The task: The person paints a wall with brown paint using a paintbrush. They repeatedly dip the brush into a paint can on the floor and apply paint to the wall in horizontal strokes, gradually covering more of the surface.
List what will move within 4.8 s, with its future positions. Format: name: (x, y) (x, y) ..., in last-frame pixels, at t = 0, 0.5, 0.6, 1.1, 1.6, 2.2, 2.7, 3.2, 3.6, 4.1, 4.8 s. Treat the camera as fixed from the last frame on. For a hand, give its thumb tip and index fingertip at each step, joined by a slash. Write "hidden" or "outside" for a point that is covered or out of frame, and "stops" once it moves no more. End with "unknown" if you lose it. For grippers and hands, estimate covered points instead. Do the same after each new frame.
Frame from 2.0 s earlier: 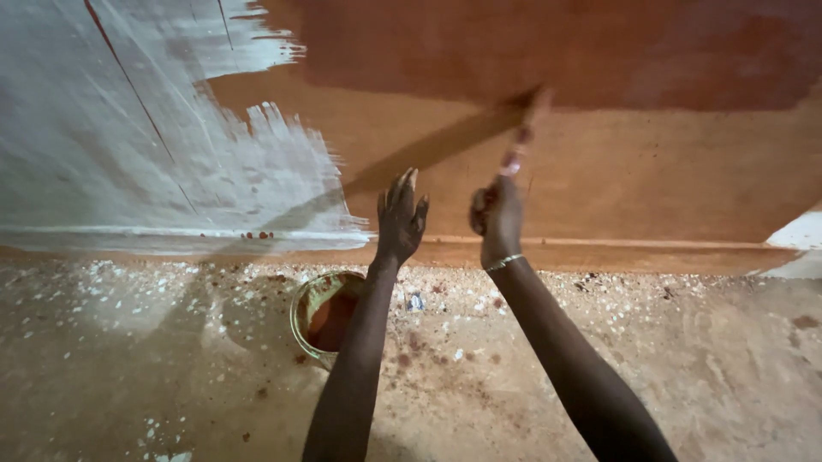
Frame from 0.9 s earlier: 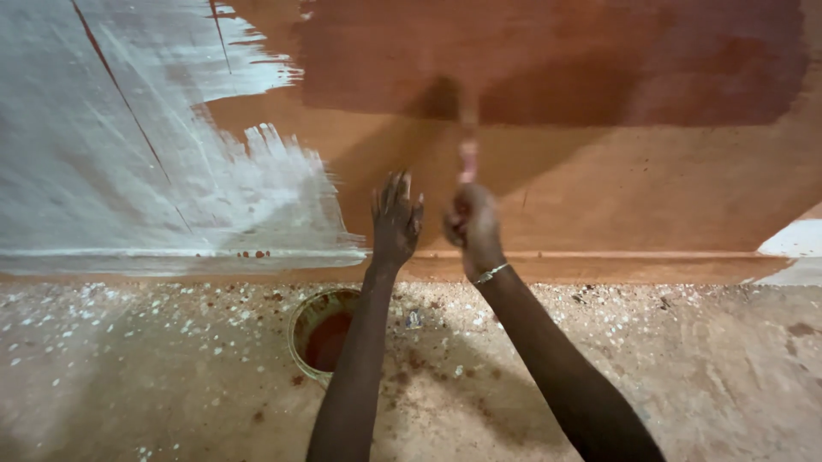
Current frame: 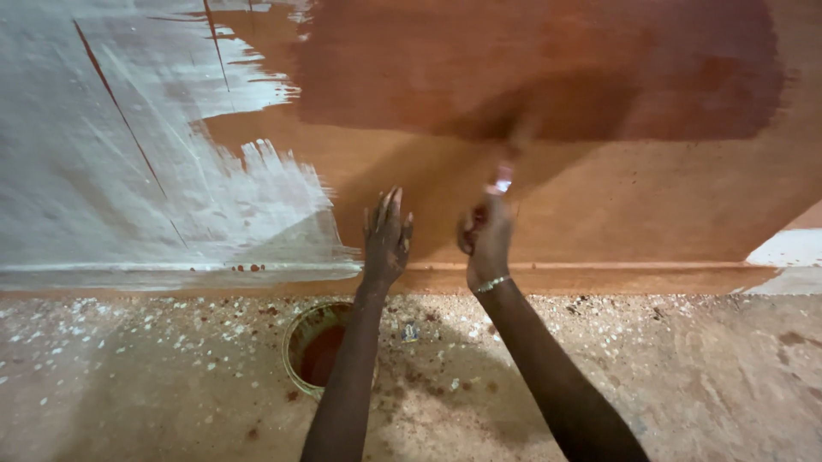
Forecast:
paintbrush with red handle: (509, 167) (530, 152) (543, 146) (519, 140) (412, 142) (417, 144) (575, 133) (670, 139) (516, 169) (600, 167) (640, 162)
left hand: (409, 216)/(397, 189) (416, 218)/(402, 191) (417, 220)/(405, 192) (416, 212)/(403, 187) (417, 220)/(404, 192) (427, 218)/(415, 191) (443, 226)/(433, 199) (467, 226)/(457, 198) (486, 224)/(477, 195) (516, 213)/(506, 181) (547, 214)/(540, 181)
right hand: (491, 189)/(480, 214) (510, 175)/(502, 198) (514, 176)/(499, 198) (499, 175)/(498, 191) (435, 179)/(440, 197) (454, 180)/(462, 200) (566, 173)/(568, 194) (639, 162)/(629, 181) (549, 211)/(555, 230) (601, 200)/(596, 221) (656, 199)/(664, 221)

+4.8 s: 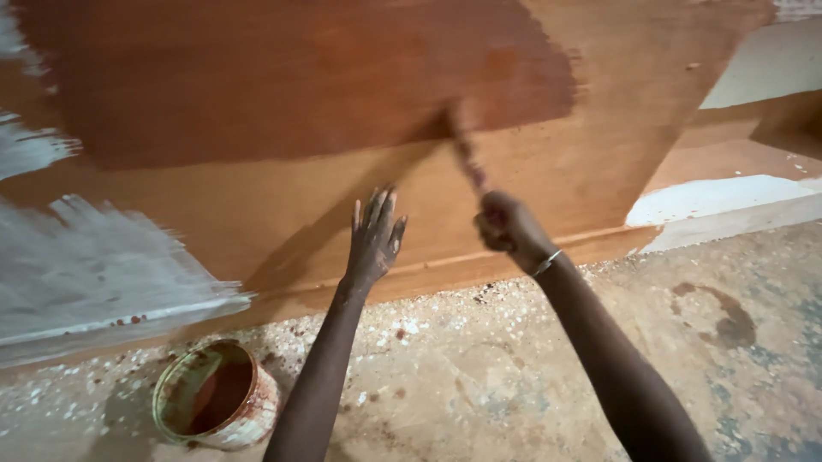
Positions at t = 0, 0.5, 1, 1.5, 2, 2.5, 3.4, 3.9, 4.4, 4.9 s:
paintbrush with red handle: (467, 158) (566, 136) (564, 120) (463, 121) (420, 142) (544, 137) (418, 166) (501, 147) (385, 148) (224, 178)
left hand: (403, 220)/(392, 188) (404, 217)/(392, 187) (406, 222)/(393, 193) (407, 223)/(394, 193) (405, 222)/(393, 194) (403, 226)/(392, 198) (389, 231)/(376, 204) (368, 231)/(353, 204) (319, 227)/(297, 196) (272, 230)/(248, 200)
right hand: (491, 191)/(500, 212) (553, 160)/(548, 181) (554, 143)/(548, 163) (485, 153)/(484, 172) (460, 179)/(465, 198) (533, 160)/(530, 183) (430, 206)/(436, 226) (477, 175)/(472, 196) (391, 186)/(393, 207) (268, 207)/(280, 229)

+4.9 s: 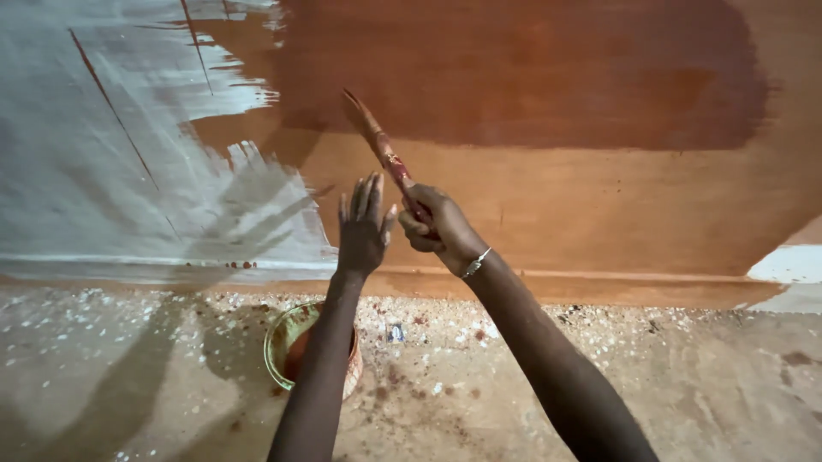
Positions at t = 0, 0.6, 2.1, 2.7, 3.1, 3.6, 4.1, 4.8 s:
paintbrush with red handle: (387, 151) (347, 156) (337, 194) (345, 314) (343, 329) (339, 324) (341, 327) (394, 329)
left hand: (394, 209)/(378, 177) (392, 232)/(378, 199) (325, 237)/(313, 215) (306, 383)/(292, 355) (312, 380)/(294, 357) stops
right hand: (418, 186)/(426, 208) (365, 190)/(373, 212) (380, 216)/(385, 233) (359, 314)/(353, 305) (355, 322)/(356, 317) (347, 314)/(347, 309) (356, 324)/(346, 323) (448, 334)/(432, 307)

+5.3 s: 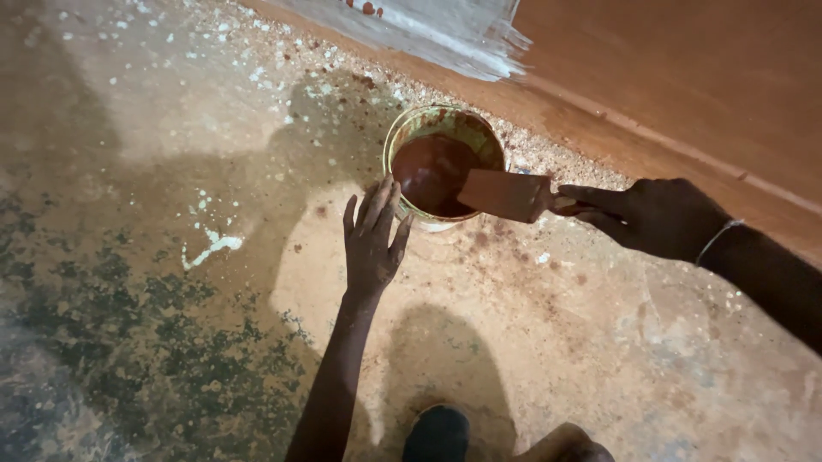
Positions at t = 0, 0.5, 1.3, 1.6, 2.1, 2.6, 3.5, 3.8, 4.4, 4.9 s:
paintbrush with red handle: (533, 198) (578, 178) (571, 202) (555, 168) (543, 197) (535, 188) (526, 189) (566, 205) (739, 117) (792, 72)
left hand: (409, 216)/(395, 183) (408, 218)/(395, 184) (408, 216)/(395, 181) (406, 217)/(395, 182) (407, 218)/(394, 182) (406, 219)/(395, 184) (408, 212)/(397, 174) (406, 213)/(393, 175) (612, 133)/(615, 124) (613, 117)/(613, 103)
right hand: (589, 224)/(560, 189) (640, 217)/(632, 185) (621, 200)/(659, 236) (606, 203)/(596, 172) (623, 207)/(565, 195) (589, 218)/(575, 195) (596, 208)/(556, 188) (641, 225)/(591, 208) (768, 203)/(742, 217) (801, 155)/(758, 158)

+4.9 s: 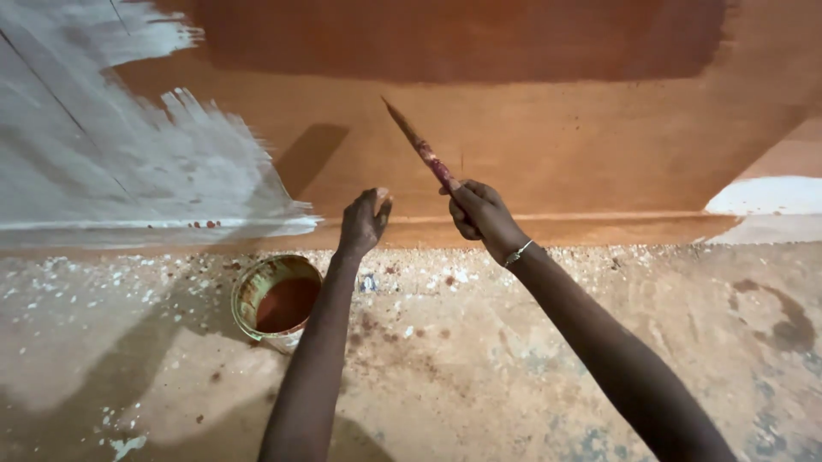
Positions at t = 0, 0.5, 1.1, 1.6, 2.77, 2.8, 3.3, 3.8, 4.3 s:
paintbrush with red handle: (423, 149) (522, 124) (641, 120) (551, 118) (602, 113) (583, 115) (585, 107) (395, 138) (402, 124)
left hand: (389, 201)/(383, 193) (422, 206)/(418, 197) (442, 199)/(437, 189) (477, 195)/(471, 172) (483, 196)/(477, 177) (483, 196)/(476, 177) (439, 194)/(434, 179) (404, 196)/(396, 182) (387, 201)/(382, 190)
right hand: (460, 185)/(448, 194) (512, 162)/(510, 168) (620, 150)/(618, 162) (571, 158)/(561, 162) (601, 154)/(609, 160) (588, 155)/(597, 161) (567, 139)/(567, 148) (422, 162)/(419, 177) (399, 152)/(406, 166)

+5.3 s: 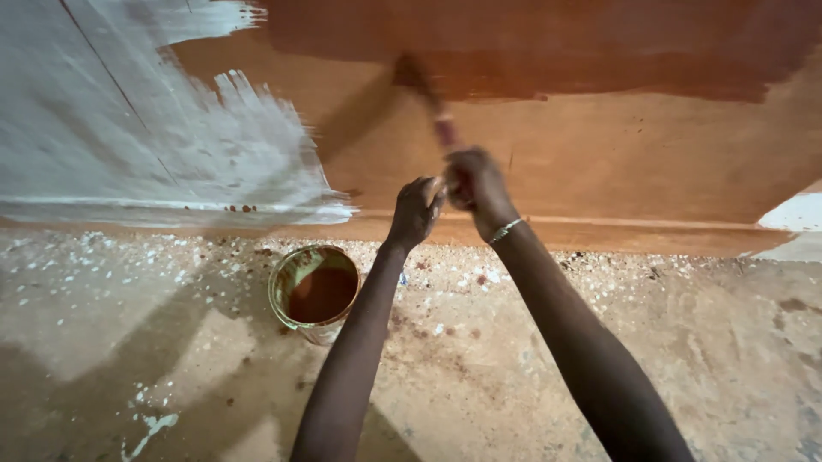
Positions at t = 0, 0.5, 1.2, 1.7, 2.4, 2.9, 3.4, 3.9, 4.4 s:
paintbrush with red handle: (439, 118) (468, 122) (427, 131) (538, 164) (450, 110) (443, 107) (489, 142) (376, 123) (538, 140)
left hand: (441, 194)/(438, 187) (462, 149)/(476, 155) (453, 147)/(449, 156) (522, 194)/(525, 182) (470, 148)/(452, 119) (445, 143)/(447, 132) (488, 175)/(486, 153) (384, 153)/(384, 155) (518, 186)/(521, 170)
right hand: (454, 151)/(458, 159) (459, 169)/(460, 169) (544, 155)/(511, 180) (676, 129)/(657, 135) (695, 90)/(692, 93) (753, 101)/(753, 103) (721, 99)/(719, 93) (715, 102)/(710, 98) (711, 103)/(709, 99)

